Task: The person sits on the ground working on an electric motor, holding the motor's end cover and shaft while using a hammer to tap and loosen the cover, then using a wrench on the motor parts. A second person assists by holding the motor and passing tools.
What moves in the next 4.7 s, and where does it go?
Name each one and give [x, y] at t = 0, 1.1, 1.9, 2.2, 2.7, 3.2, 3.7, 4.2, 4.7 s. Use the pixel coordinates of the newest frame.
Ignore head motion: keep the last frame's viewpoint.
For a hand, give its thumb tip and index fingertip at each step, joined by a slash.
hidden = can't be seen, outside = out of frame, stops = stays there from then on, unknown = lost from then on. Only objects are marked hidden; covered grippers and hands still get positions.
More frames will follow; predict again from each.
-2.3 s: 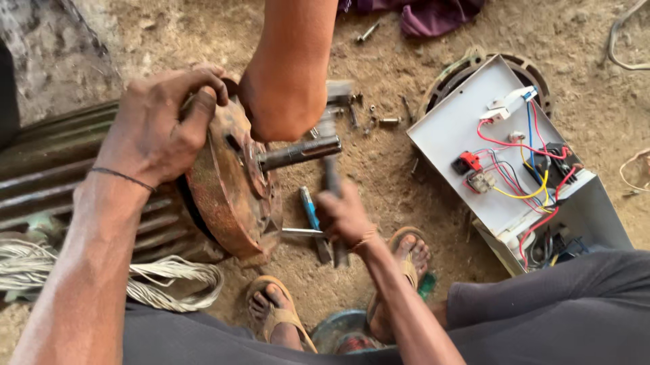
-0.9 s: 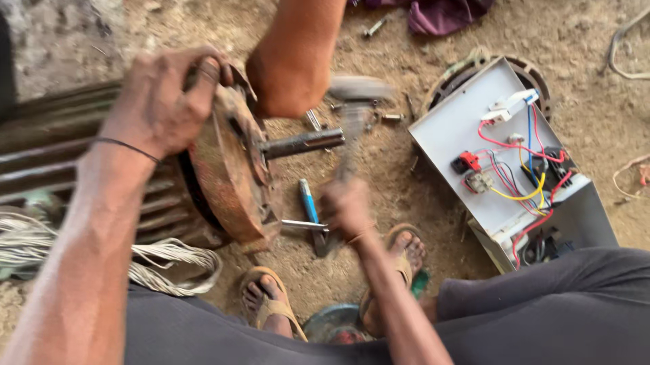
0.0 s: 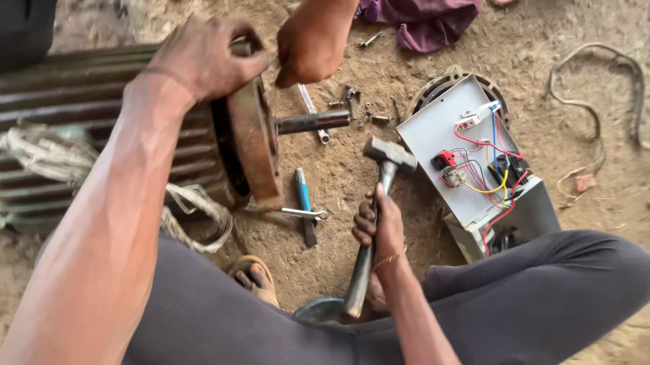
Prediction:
steel-headed hammer: [380, 198] [355, 209] [324, 147] [315, 152] [339, 129] [394, 95] [405, 81] [359, 106] [400, 178]
left hand: [263, 59]/[250, 45] [311, 15]/[296, 1] [254, 53]/[247, 34] [268, 72]/[249, 32] [256, 45]/[258, 25] [275, 35]/[287, 16] [305, 6]/outside [288, 16]/outside [300, 58]/[279, 35]
right hand: [382, 183]/[370, 191] [327, 156]/[326, 157] [310, 145]/[316, 154] [301, 140]/[306, 147] [322, 120]/[327, 133] [372, 88]/[370, 101] [369, 85]/[371, 95] [353, 104]/[356, 106] [395, 154]/[384, 156]

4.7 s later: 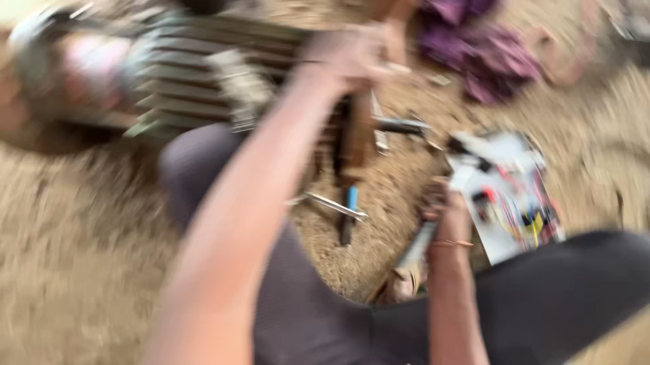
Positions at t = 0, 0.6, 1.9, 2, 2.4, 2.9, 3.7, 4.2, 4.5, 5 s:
steel-headed hammer: [444, 203] [353, 200] [410, 191] [425, 193] [406, 184] [374, 188] [475, 153] [486, 141] [428, 145] [469, 232]
left hand: [401, 74]/[384, 54] [354, 54]/[352, 47] [355, 58]/[351, 52] [356, 59]/[352, 54] [357, 60]/[352, 54] [371, 62]/[365, 51] [388, 51]/[384, 40] [370, 37]/[409, 21] [412, 31]/[413, 17] [365, 67]/[369, 37]
right hand: [444, 180]/[433, 180] [352, 200]/[356, 196] [400, 179]/[399, 186] [406, 176]/[404, 185] [395, 178]/[392, 180] [363, 179]/[367, 185] [473, 148]/[463, 147] [464, 138]/[464, 140] [412, 155]/[414, 156] [482, 224]/[466, 225]

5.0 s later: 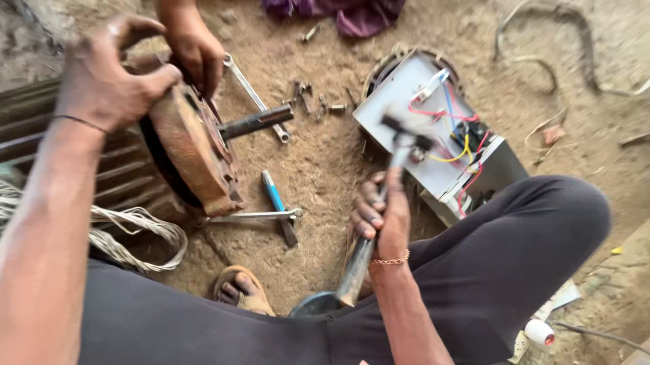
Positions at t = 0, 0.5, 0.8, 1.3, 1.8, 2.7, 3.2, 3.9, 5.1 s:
steel-headed hammer: [387, 188] [341, 193] [287, 228] [289, 223] [321, 160] [336, 154] [316, 155] [308, 163] [316, 174]
left hand: [180, 67]/[167, 28] [165, 69]/[158, 58] [169, 64]/[160, 54] [164, 62]/[159, 49] [164, 69]/[145, 50] [162, 69]/[161, 62] [179, 59]/[171, 47] [171, 36]/[163, 30] unknown
right hand: [397, 173]/[382, 181] [332, 190]/[334, 208] [275, 240]/[286, 248] [266, 237]/[278, 245] [302, 158]/[307, 166] [320, 162]/[319, 162] [306, 164]/[307, 168] [291, 161]/[303, 166] [487, 89]/[466, 49]

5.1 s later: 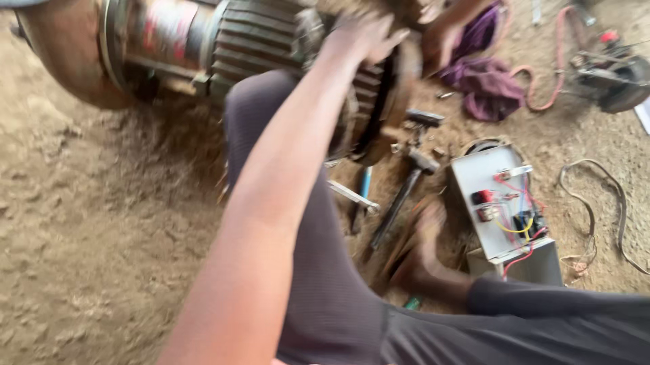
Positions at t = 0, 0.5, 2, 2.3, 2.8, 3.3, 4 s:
steel-headed hammer: [405, 191] [405, 191] [418, 130] [479, 134] [481, 136] [476, 139] [434, 198]
right hand: [629, 148]/[601, 134] [406, 161]/[420, 171] [403, 137]/[412, 122] [448, 137]/[472, 125] [451, 137]/[447, 148] [444, 139]/[456, 130] [442, 186]/[427, 189]

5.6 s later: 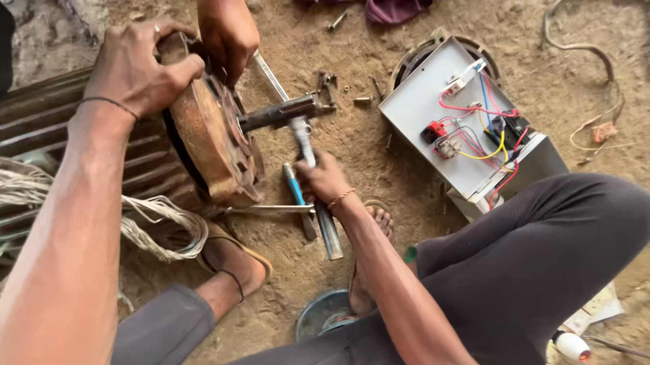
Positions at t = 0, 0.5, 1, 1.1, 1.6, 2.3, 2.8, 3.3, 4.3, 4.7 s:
steel-headed hammer: [310, 167] [313, 170] [303, 170] [310, 169] [352, 169] [427, 46] [340, 134] [348, 125] [350, 109] [323, 107]
right hand: [295, 162]/[297, 162] [295, 161]/[297, 163] [280, 168]/[283, 173] [296, 159]/[302, 166] [337, 146]/[335, 158] [423, 49]/[406, 52] [322, 132]/[324, 132] [339, 129]/[342, 134] [342, 123]/[344, 123] [323, 113]/[329, 118]

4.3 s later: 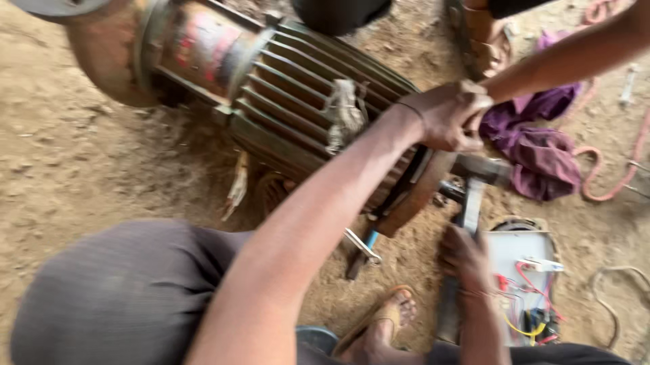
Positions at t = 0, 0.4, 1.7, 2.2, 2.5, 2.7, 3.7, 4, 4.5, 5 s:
steel-headed hammer: [466, 228] [459, 214] [412, 238] [383, 228] [468, 253] [384, 228] [548, 249] [475, 213] [463, 222] [460, 213]
left hand: [479, 142]/[479, 119] [498, 141]/[500, 106] [423, 127]/[429, 113] [414, 124]/[423, 111] [399, 121]/[404, 106] [425, 134]/[437, 115] [482, 114]/[479, 94] [490, 104]/[483, 83] [492, 93]/[484, 73] [505, 80]/[499, 48]
right hand: [452, 231]/[452, 232] [455, 218]/[456, 224] [408, 224]/[403, 229] [379, 209]/[378, 214] [447, 225]/[446, 233] [377, 209]/[379, 219] [548, 230]/[533, 238] [469, 216]/[471, 230] [450, 220]/[458, 234] [480, 221]/[477, 232]

